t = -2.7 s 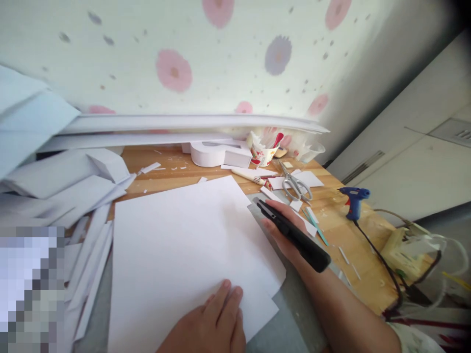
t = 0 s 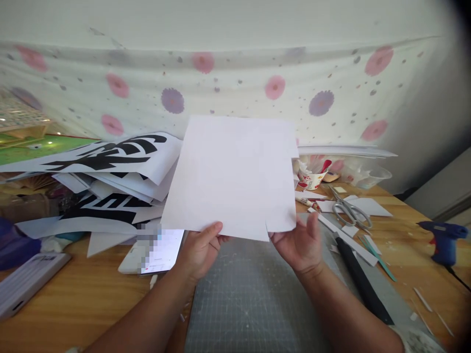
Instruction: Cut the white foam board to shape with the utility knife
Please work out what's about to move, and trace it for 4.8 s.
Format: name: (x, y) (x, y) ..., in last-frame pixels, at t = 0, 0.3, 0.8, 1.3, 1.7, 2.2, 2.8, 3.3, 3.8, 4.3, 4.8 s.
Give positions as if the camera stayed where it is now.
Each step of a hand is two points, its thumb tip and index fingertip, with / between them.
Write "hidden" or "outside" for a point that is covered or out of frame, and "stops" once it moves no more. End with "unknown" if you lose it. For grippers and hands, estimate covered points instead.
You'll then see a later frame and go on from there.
white foam board: (235, 175) (224, 175) (219, 179) (275, 245) (253, 238) (249, 228) stops
black utility knife: (359, 277) (359, 277) (359, 277) (359, 277) (359, 277) (355, 265) (378, 286) (387, 277) (372, 273) (351, 257) (344, 261)
left hand: (222, 221)/(226, 219) (229, 224)/(227, 208) (234, 233)/(240, 222) unknown
right hand: (306, 211)/(281, 202) (261, 227)/(250, 223) (267, 222)/(261, 212) (335, 254)/(329, 254) (320, 253)/(316, 248) (349, 269)/(348, 249) (361, 263)/(343, 252) (357, 258)/(354, 258) (326, 252)/(331, 241) (312, 240)/(312, 229) (310, 243)/(314, 233)

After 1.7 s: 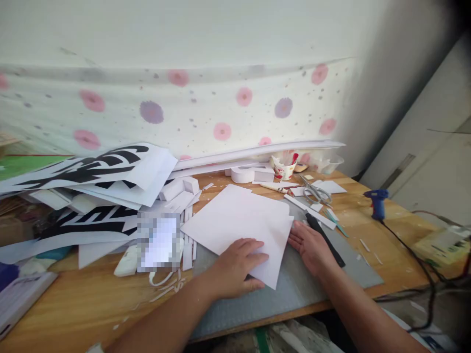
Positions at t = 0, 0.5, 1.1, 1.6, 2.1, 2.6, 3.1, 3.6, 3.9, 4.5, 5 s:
black utility knife: (325, 238) (319, 232) (330, 239) (333, 230) (324, 230) (313, 224) (311, 229) (305, 226) (318, 226) (315, 227) (314, 226)
left hand: (269, 296)/(273, 262) (259, 288)/(266, 262) (275, 274)/(274, 247) (274, 275)/(272, 252) (273, 273)/(275, 249) (267, 285)/(274, 250) (276, 270)/(279, 254) (278, 267)/(275, 250) (276, 273)/(274, 247) (264, 273)/(274, 248) (274, 270)/(273, 253)
right hand: (291, 225)/(289, 224) (316, 236)/(315, 222) (319, 226)/(308, 221) (315, 222)/(314, 223) (296, 223)/(299, 215) (287, 218)/(286, 210) (287, 222)/(289, 214) (286, 223)/(288, 215) (289, 219)/(290, 213) stops

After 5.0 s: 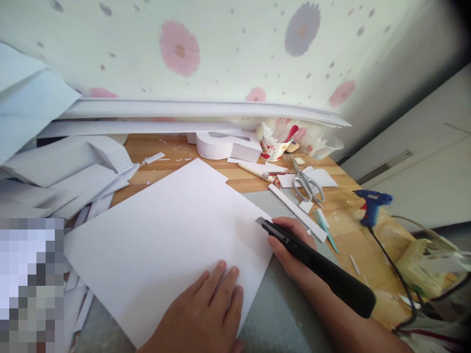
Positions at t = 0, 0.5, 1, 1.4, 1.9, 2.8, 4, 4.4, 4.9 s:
black utility knife: (315, 263) (309, 231) (272, 201) (269, 203) (269, 205) (272, 212) (277, 210) (273, 208) (276, 213)
left hand: (239, 330)/(241, 291) (236, 335)/(243, 280) (236, 298)/(239, 281) (227, 295)/(241, 281) (230, 297)/(241, 280) (231, 327)/(242, 280) (225, 342)/(244, 279) (224, 336)/(243, 279) (224, 341)/(243, 280)
right hand: (271, 238)/(273, 223) (260, 227)/(262, 212) (238, 203)/(237, 191) (237, 204)/(234, 192) (238, 206)/(235, 194) (242, 211)/(239, 198) (246, 210)/(245, 196) (243, 211)/(240, 196) (246, 214)/(243, 200)

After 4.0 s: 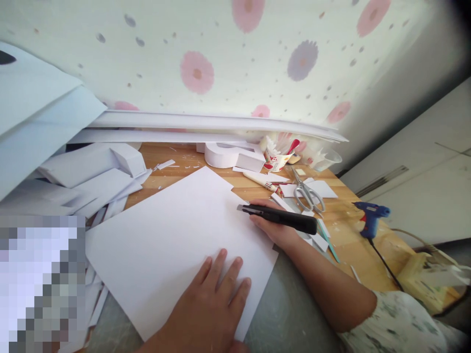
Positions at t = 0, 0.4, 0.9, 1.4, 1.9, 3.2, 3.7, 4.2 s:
white foam board: (189, 237) (189, 237) (189, 237) (189, 237) (189, 237) (189, 195) (92, 247) (135, 185)
black utility knife: (280, 218) (277, 216) (280, 221) (295, 247) (298, 244) (298, 254) stops
left hand: (230, 347)/(249, 284) (229, 341)/(248, 285) (230, 346)/(247, 285) (230, 348)/(250, 285) outside/(252, 288) outside unknown
right hand: (252, 216)/(251, 203) (249, 216)/(246, 203) (252, 220)/(249, 207) (263, 237)/(260, 224) (294, 226)/(286, 215) (319, 258)/(300, 227) (229, 280)/(224, 243) (238, 227)/(241, 208)

